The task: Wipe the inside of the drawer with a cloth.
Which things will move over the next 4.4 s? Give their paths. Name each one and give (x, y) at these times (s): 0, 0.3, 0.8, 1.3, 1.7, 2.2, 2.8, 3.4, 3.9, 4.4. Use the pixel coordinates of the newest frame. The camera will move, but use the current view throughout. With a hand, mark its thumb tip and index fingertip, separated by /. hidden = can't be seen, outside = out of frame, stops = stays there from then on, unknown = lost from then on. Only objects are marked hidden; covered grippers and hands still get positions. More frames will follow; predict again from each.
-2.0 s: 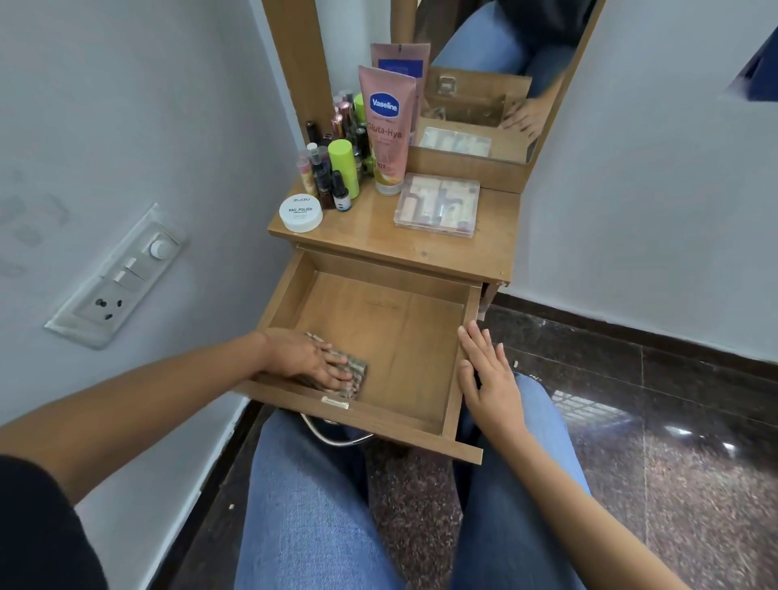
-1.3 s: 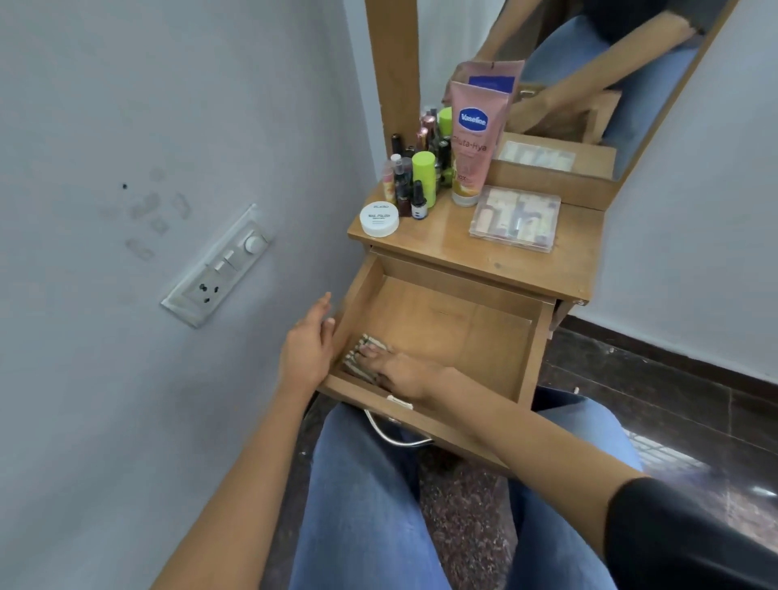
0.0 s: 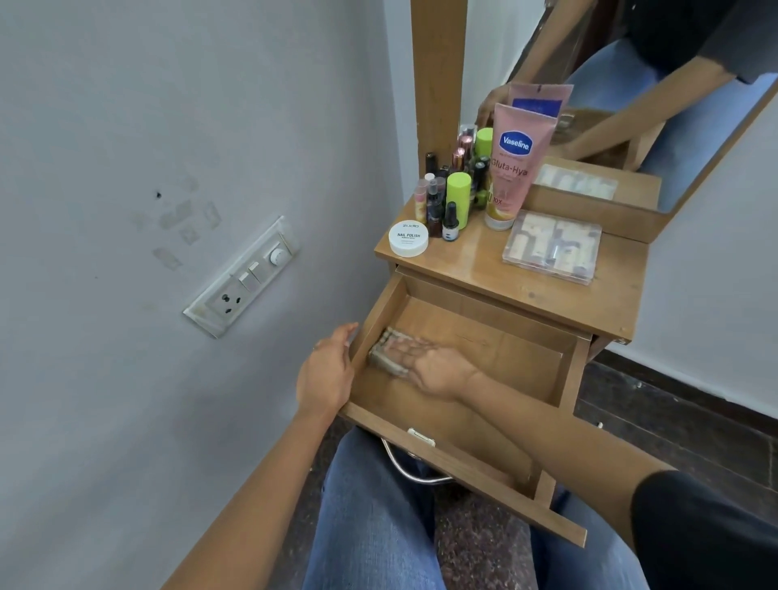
green checked cloth: (389, 352) (411, 314) (381, 389) (467, 403) (536, 337) (545, 404) (517, 464) (511, 461) (356, 388) (409, 412)
left hand: (339, 346)/(352, 326) (341, 342)/(353, 324) (349, 340)/(352, 321) (447, 382)/(415, 340) (437, 379)/(403, 335) (377, 355)/(359, 331) (349, 341)/(334, 317) (325, 331)/(310, 311) (319, 328)/(310, 313) (318, 328)/(312, 314)
right hand: (401, 362)/(385, 341) (416, 334)/(410, 302) (419, 411)/(374, 389) (493, 423)/(455, 390) (556, 388)/(543, 331) (585, 451)/(550, 392) (559, 474)/(508, 460) (534, 463)/(509, 480) (391, 400)/(356, 391) (434, 424)/(402, 427)

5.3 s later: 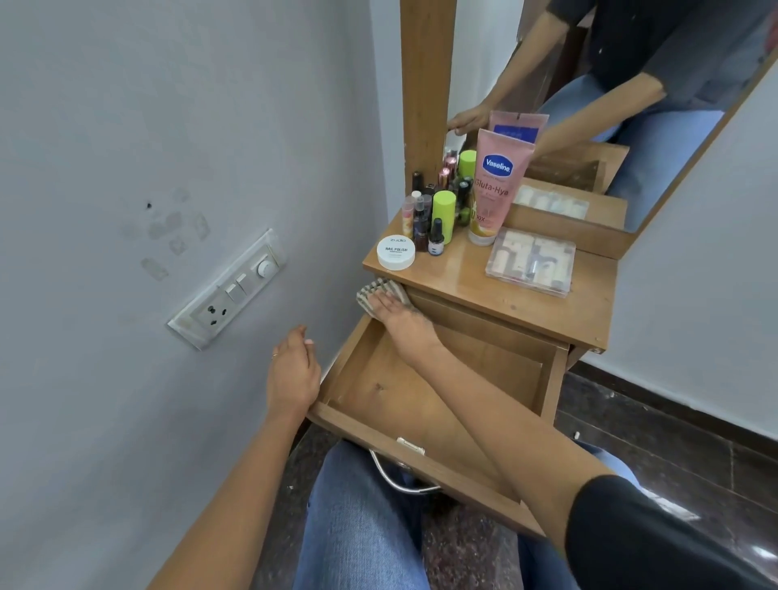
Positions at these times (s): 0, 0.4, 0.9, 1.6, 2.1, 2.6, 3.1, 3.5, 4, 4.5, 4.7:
green checked cloth: (381, 296) (347, 354) (413, 349) (362, 391) (463, 440) (475, 388) (502, 357) (505, 406) (479, 439) (608, 323) (599, 291)
left hand: (305, 340)/(301, 328) (310, 341)/(305, 328) (314, 341)/(312, 329) (317, 342)/(316, 330) (326, 344)/(327, 330) (327, 345)/(329, 330) (326, 346)/(327, 333) (334, 348)/(334, 333) (388, 351)/(387, 334) (485, 292)/(476, 286) (496, 289)/(489, 284)
right hand: (400, 318)/(370, 285) (383, 387)/(326, 357) (438, 370)/(409, 333) (381, 408)/(349, 389) (490, 457)/(455, 451) (503, 418)/(474, 369) (500, 377)/(503, 359) (498, 427)/(497, 414) (495, 430)/(502, 447) (643, 301)/(634, 312) (635, 273)/(624, 279)

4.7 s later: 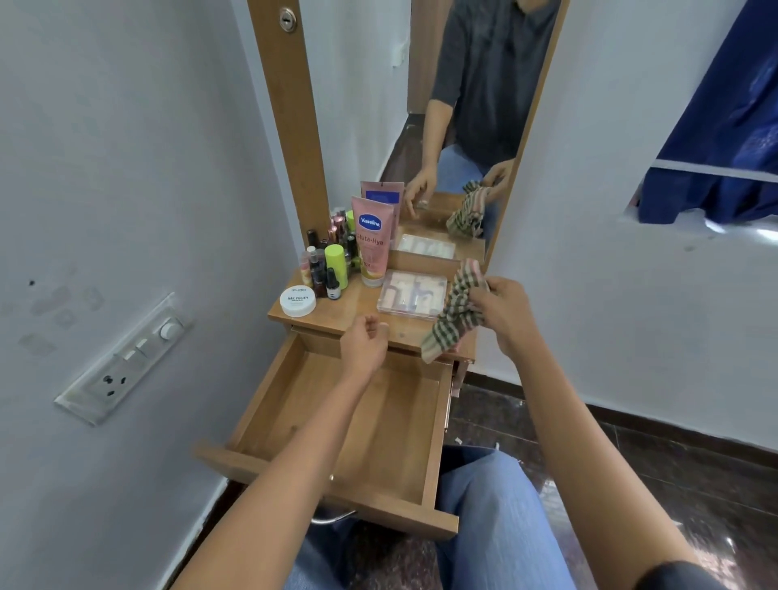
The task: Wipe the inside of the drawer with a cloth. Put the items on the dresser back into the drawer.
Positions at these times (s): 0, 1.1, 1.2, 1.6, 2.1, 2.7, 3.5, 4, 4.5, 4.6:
green checked cloth: (455, 313) (467, 317) (468, 317) (469, 317) (462, 310) (452, 290) (452, 302) stops
clear plastic box: (412, 294) (418, 294) (418, 295) (416, 295) (380, 333) (380, 362) (403, 400) (405, 395) (395, 391) (395, 391)
left hand: (381, 322)/(377, 319) (415, 302)/(378, 305) (416, 303)/(376, 305) (415, 309)/(399, 309) (362, 345)/(356, 342) (360, 376)/(354, 374) (380, 419)/(371, 404) (390, 405)/(387, 399) (310, 318)/(308, 303) (304, 299)/(304, 277)
right hand: (474, 296)/(468, 301) (468, 358)/(461, 311) (469, 358)/(462, 311) (461, 347)/(465, 312) (453, 330)/(456, 303) (441, 309)/(441, 284) (428, 428)/(417, 407) (426, 428)/(416, 410) (365, 329)/(362, 312) (349, 306)/(346, 289)

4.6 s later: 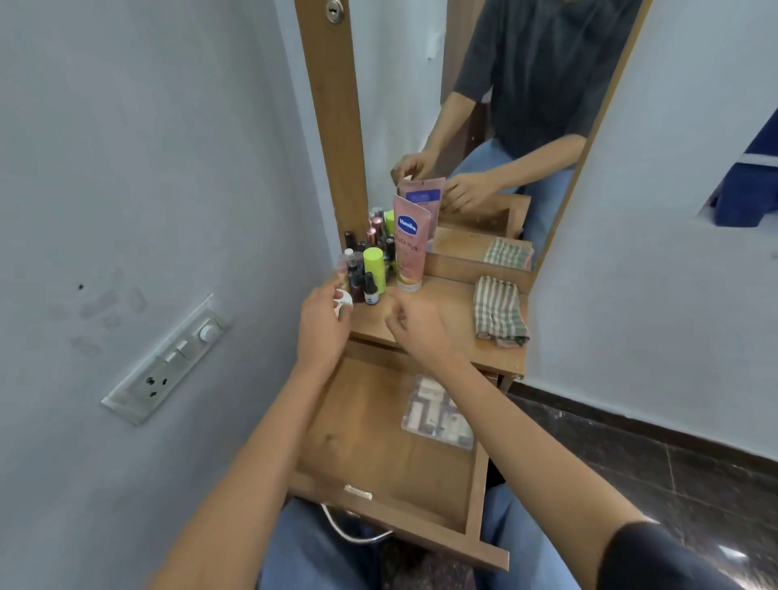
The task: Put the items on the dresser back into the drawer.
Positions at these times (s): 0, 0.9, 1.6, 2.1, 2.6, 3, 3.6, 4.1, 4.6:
dark brown bottle: (356, 285) (356, 281) (337, 323) (336, 359) stops
small black bottle with white label: (371, 290) (379, 288) (386, 295) (382, 382) (380, 381) (381, 379) (382, 382) (407, 373) (407, 373)
left hand: (343, 306)/(343, 283) (356, 287)/(355, 273) (332, 321)/(326, 305) (334, 360)/(335, 350) (333, 354)/(332, 343) (342, 371)/(339, 357) (384, 393)/(380, 378) (399, 385)/(400, 379) (358, 341)/(356, 341)
right hand: (390, 315)/(387, 296) (380, 280)/(382, 273) (386, 306)/(384, 288) (381, 395)/(376, 378) (382, 390)/(377, 377) (381, 391)/(376, 372) (423, 393)/(412, 376) (436, 400)/(428, 382) (394, 344)/(389, 332)

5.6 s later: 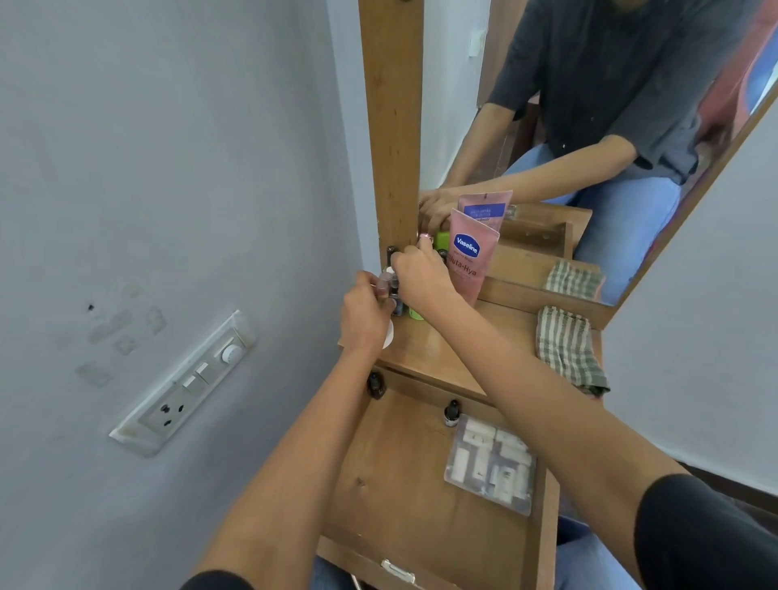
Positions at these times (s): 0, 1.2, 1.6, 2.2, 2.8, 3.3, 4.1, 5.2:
pink lip balm tube with yellow cap: (381, 288) (359, 398) (334, 484) (318, 497) (309, 496) (314, 490) (311, 500) (311, 500)
lilac lip balm tube with blue cap: hidden (399, 381) (371, 505) (360, 518) (327, 499) (327, 503) stops
left hand: (389, 295)/(377, 288) (354, 404)/(353, 393) (336, 496)/(342, 476) (322, 503)/(326, 491) (313, 496)/(319, 487) (317, 494)/(319, 483) (309, 468)/(330, 461) (382, 292)/(386, 270)
right hand: (404, 272)/(402, 263) (420, 360)/(406, 350) (390, 489)/(372, 485) (384, 528)/(363, 525) (347, 515)/(332, 505) (360, 509)/(337, 501) (376, 495)/(349, 469) (422, 309)/(430, 273)

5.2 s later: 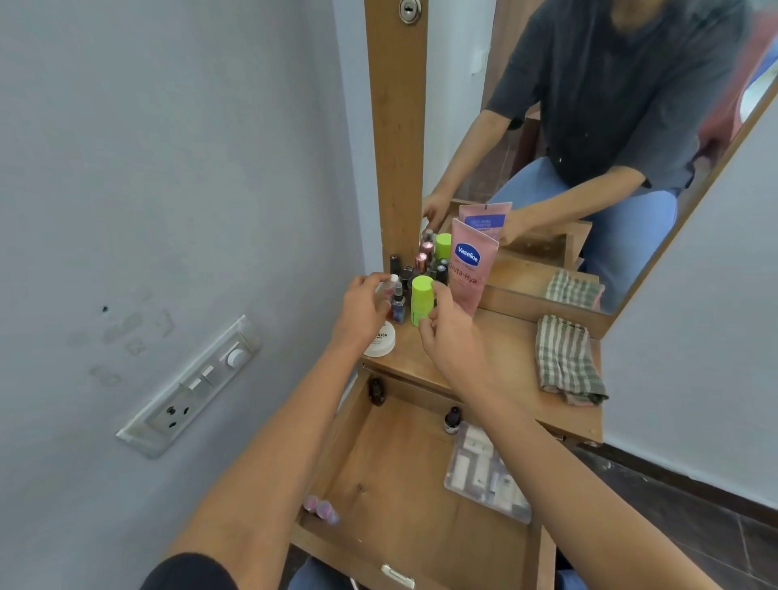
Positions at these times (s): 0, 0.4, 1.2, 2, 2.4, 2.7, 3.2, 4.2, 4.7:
pink lip balm tube with red cap: (384, 292) (387, 293) (366, 293) (343, 300) (330, 378) (319, 415) (312, 421) (362, 509) (343, 508)
small blue-grey bottle: (397, 307) (397, 307) (397, 310) (394, 310) (362, 450) (347, 473) (336, 460) (331, 485) (331, 485)
left hand: (384, 299)/(388, 278) (385, 294)/(389, 285) (354, 292)/(363, 284) (333, 300)/(329, 290) (323, 380)/(320, 370) (309, 415)/(307, 402) (304, 421)/(302, 409) (307, 450)/(309, 448) (306, 447)/(311, 439)
right hand: (423, 316)/(431, 281) (419, 299)/(432, 275) (404, 288)/(403, 273) (406, 294)/(405, 288) (367, 445)/(366, 434) (353, 474)/(349, 461) (342, 470)/(343, 456) (364, 531)/(364, 527) (359, 525)/(348, 515)

